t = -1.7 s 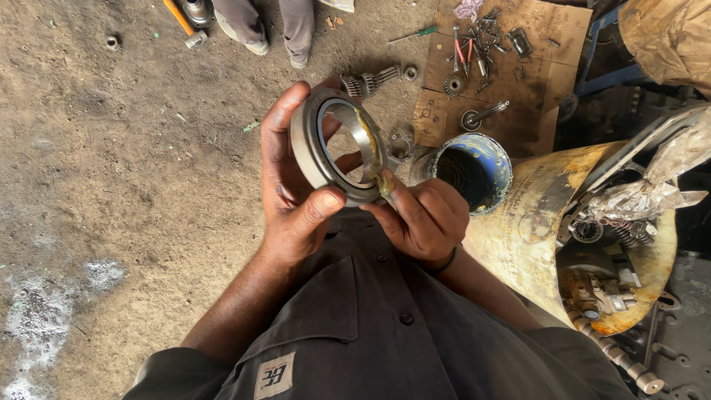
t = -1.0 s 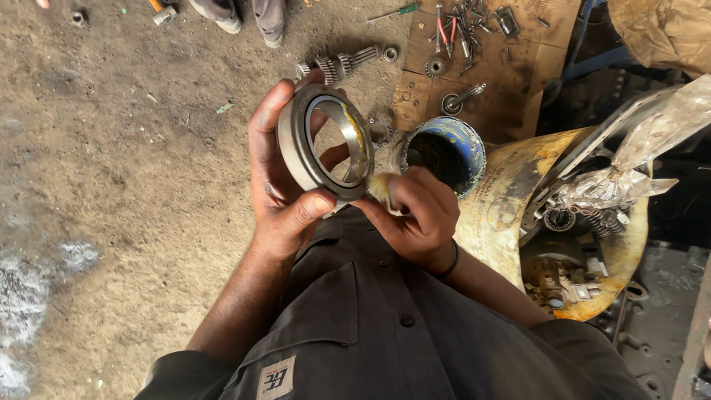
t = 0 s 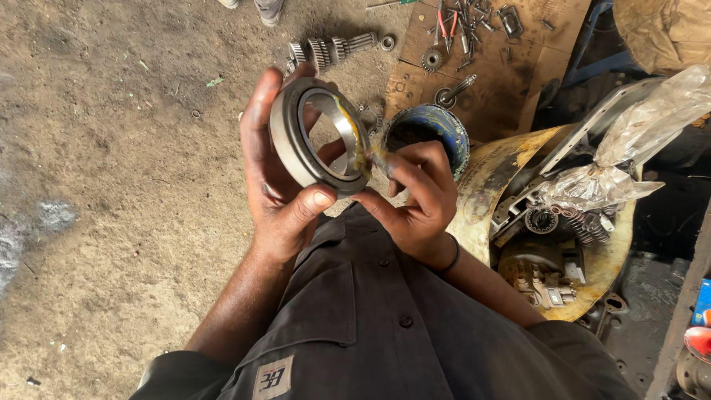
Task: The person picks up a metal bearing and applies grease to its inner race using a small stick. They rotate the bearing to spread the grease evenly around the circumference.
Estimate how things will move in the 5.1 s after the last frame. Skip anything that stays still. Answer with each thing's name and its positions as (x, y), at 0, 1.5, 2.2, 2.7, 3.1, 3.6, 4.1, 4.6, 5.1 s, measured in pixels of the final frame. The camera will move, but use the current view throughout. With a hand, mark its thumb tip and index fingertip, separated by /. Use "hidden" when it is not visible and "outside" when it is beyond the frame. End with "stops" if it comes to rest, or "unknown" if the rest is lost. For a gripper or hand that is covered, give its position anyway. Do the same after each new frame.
large steel ring bearing: (320, 138) (359, 185) (340, 152) (348, 158) (354, 163) (359, 164) (364, 169) stops
left hand: (327, 200)/(268, 77) (343, 243)/(344, 108) (326, 195)/(304, 89) (352, 221)/(305, 101) (365, 237)/(314, 103) (335, 202)/(326, 97) (353, 223)/(329, 94) stops
right hand: (352, 197)/(381, 155) (440, 219)/(367, 177) (406, 265)/(389, 174) (365, 209)/(405, 166) (372, 214)/(407, 181) (384, 208)/(422, 173) (392, 209)/(434, 183) (389, 207)/(419, 184) (399, 207)/(436, 190)

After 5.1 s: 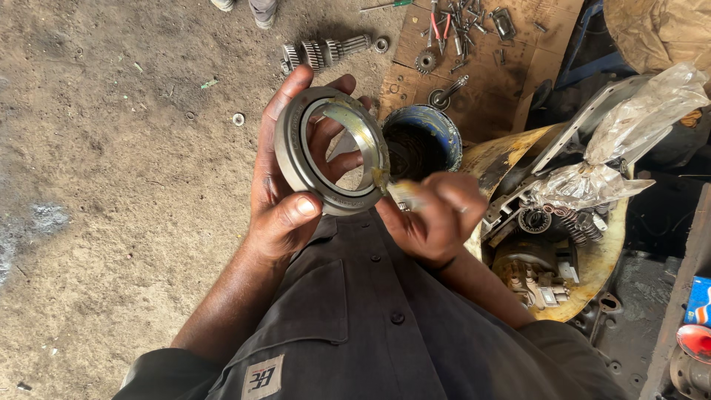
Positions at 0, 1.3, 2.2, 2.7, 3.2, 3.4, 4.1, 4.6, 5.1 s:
large steel ring bearing: (332, 151) (331, 136) (337, 129) (330, 127) (324, 135) (325, 139) (340, 148) (338, 148) (336, 144)
left hand: (316, 204)/(295, 74) (311, 155)/(313, 89) (315, 149)/(317, 83) (313, 151)/(311, 77) (312, 170)/(303, 87) (314, 180)/(300, 78) (341, 209)/(301, 76) (345, 225)/(296, 73) (336, 208)/(292, 72)
right hand: (374, 197)/(408, 178) (377, 167)/(392, 145) (381, 162)/(401, 140) (370, 162)/(384, 131) (363, 174)/(381, 150) (354, 180)/(386, 134) (376, 186)/(406, 166) (367, 188)/(393, 149) (372, 186)/(393, 163)

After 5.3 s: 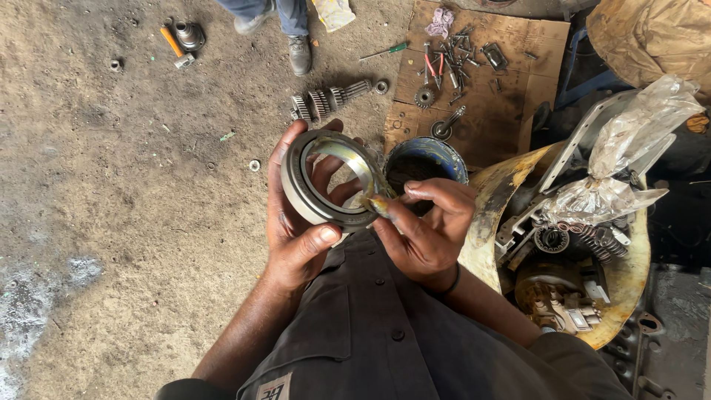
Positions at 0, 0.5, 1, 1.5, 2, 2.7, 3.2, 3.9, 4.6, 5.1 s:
large steel ring bearing: (333, 180) (340, 185) (352, 186) (334, 167) (322, 159) (330, 165) (334, 160) (330, 160) (326, 158) (315, 164)
left hand: (333, 236)/(294, 125) (356, 258)/(296, 130) (375, 260)/(328, 132) (366, 233)/(300, 119) (348, 218)/(272, 112) (353, 227)/(288, 115) (357, 222)/(290, 113) (354, 220)/(286, 116) (359, 215)/(277, 122) (348, 225)/(263, 125)
right hand: (373, 214)/(384, 202) (384, 209)/(403, 191) (371, 220)/(380, 170) (392, 247)/(373, 199) (350, 222)/(374, 158) (373, 216)/(385, 180) (372, 207)/(387, 178) (367, 211)/(380, 182) (362, 200)/(377, 169) (369, 218)/(371, 160)

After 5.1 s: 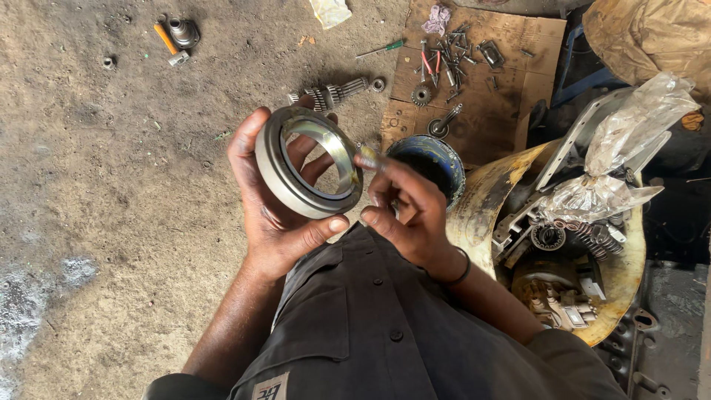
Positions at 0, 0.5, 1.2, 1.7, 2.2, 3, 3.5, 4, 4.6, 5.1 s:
large steel ring bearing: (310, 162) (311, 168) (299, 151) (286, 158) (313, 168) (327, 167) (327, 160) (327, 156) (331, 167) (320, 164)
left hand: (345, 224)/(257, 123) (347, 229)/(265, 130) (346, 197)/(261, 110) (298, 215)/(241, 107) (338, 238)/(263, 118) (351, 231)/(277, 122) (352, 228)/(279, 118) (355, 221)/(278, 117) (358, 236)/(298, 128) (345, 227)/(272, 125)
right hand: (365, 217)/(367, 158) (355, 221)/(367, 189) (361, 195)/(357, 179) (349, 217)/(357, 155) (350, 219)/(371, 176) (355, 213)/(373, 189) (356, 214)/(377, 181) (356, 209)/(369, 188) (358, 231)/(355, 183) (353, 219)/(365, 182)

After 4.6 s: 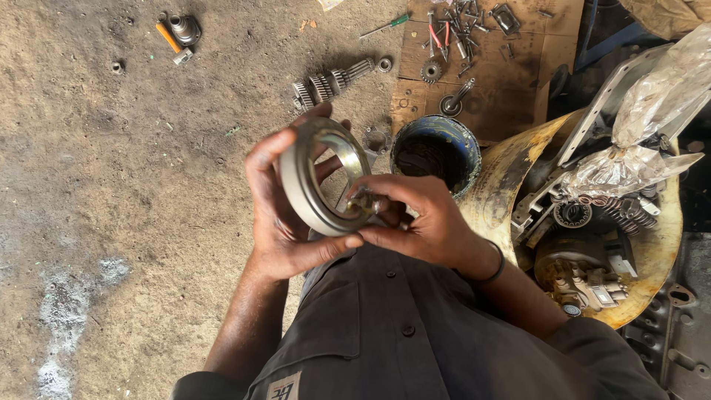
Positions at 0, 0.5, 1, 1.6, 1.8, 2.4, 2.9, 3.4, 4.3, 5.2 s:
large steel ring bearing: (325, 176) (315, 172) (322, 188) (325, 195) (327, 195) (320, 193) (322, 187) (325, 189) (336, 184) (314, 174)
left hand: (360, 244)/(286, 138) (345, 237)/(261, 134) (305, 221)/(273, 129) (296, 256)/(296, 122) (326, 270)/(286, 123) (331, 272)/(272, 122) (333, 261)/(275, 121) (333, 269)/(273, 121) (353, 264)/(295, 118) (330, 239)/(260, 116)
right hand: (363, 233)/(356, 185) (356, 224)/(365, 185) (355, 227)/(371, 201) (377, 228)/(395, 190) (383, 214)/(392, 181) (372, 217)/(388, 185) (377, 213)/(389, 186) (374, 221)/(386, 162) (377, 223)/(373, 184) (357, 224)/(370, 186)

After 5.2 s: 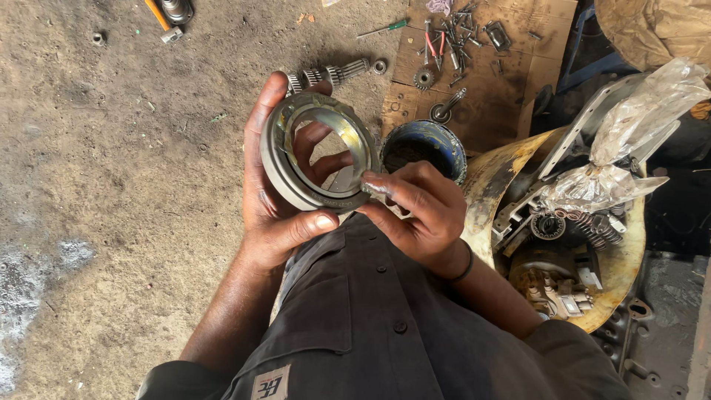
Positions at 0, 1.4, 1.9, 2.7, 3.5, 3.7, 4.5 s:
large steel ring bearing: (321, 152) (320, 169) (331, 186) (330, 144) (317, 141) (318, 145) (323, 159)
left hand: (334, 218)/(269, 90) (320, 242)/(285, 84) (292, 247)/(326, 102) (355, 213)/(281, 93) (339, 210)/(261, 85) (349, 213)/(265, 92) (305, 153)/(314, 142)
right hand: (357, 210)/(375, 171) (366, 238)/(386, 123) (378, 233)/(373, 146) (365, 214)/(380, 169) (351, 205)/(376, 165) (353, 203)/(371, 171) (369, 186)/(378, 165)

